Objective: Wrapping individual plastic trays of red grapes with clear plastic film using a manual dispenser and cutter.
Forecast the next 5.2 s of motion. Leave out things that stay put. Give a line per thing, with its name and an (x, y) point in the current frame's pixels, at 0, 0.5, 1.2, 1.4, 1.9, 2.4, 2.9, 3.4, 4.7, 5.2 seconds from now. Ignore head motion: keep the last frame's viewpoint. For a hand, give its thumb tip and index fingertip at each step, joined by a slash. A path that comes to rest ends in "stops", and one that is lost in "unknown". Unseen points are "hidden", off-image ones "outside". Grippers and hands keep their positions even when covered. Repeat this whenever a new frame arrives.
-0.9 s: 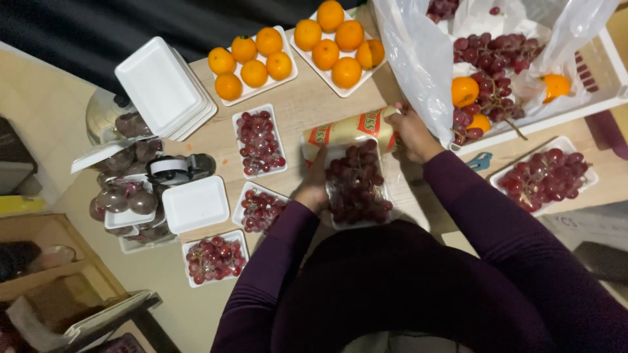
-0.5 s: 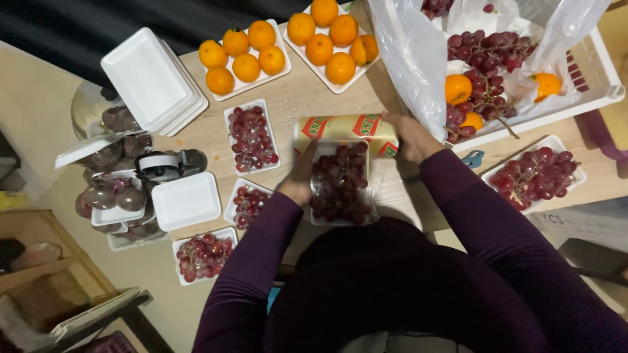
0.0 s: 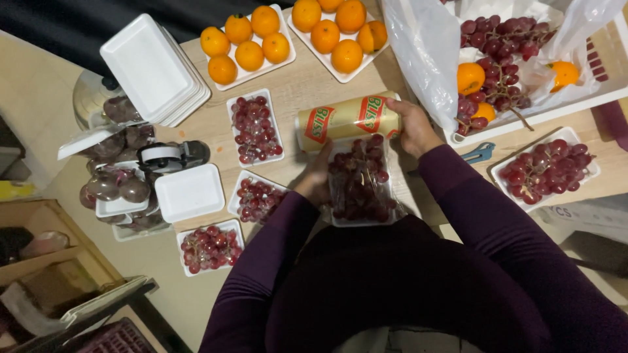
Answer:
white tray of red grapes: (359, 180) (361, 182) (360, 181) (362, 180) (360, 169) (360, 182) (357, 182) (344, 184) (335, 180) (338, 178)
blue utility knife: (476, 154) (476, 154) (476, 154) (476, 154) (476, 154) (476, 154) (449, 162) (448, 166) (469, 73) (382, 91)
left hand: (339, 133)/(356, 154) (334, 135)/(356, 158) (324, 128)/(353, 144) (326, 126)/(354, 149) (281, 149)/(290, 149) (335, 108)/(359, 131) (343, 117)/(353, 138) (330, 133)/(350, 143) (324, 123)/(316, 133) (324, 122)/(344, 139)
right hand: (382, 99)/(381, 102) (420, 126)/(382, 150) (379, 104)/(357, 131) (364, 114)/(371, 135) (367, 112)/(363, 127) (365, 121)/(368, 136) (451, 174)/(447, 160) (460, 190)/(453, 168) (412, 94)/(422, 99) (390, 117)/(386, 123)

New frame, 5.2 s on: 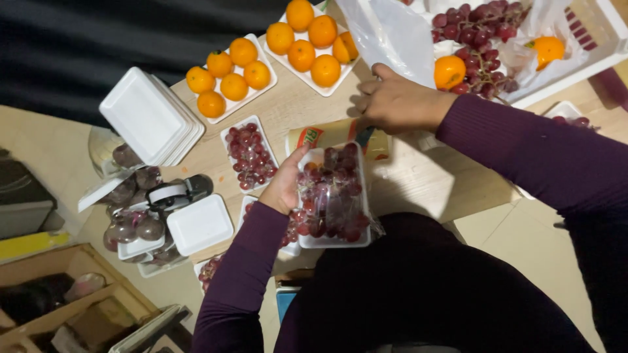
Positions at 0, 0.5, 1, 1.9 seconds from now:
white tray of red grapes: (333, 195) (334, 210) (332, 204) (360, 210)
blue utility knife: (344, 118) (280, 142) (386, 186) hidden
left hand: (310, 143)/(333, 156) (309, 142)/(337, 157) (273, 158)/(295, 156) (312, 147)/(320, 147)
right hand: (372, 128)/(369, 134) (299, 138)/(290, 134) (396, 191)/(392, 185) (368, 133)/(366, 139)

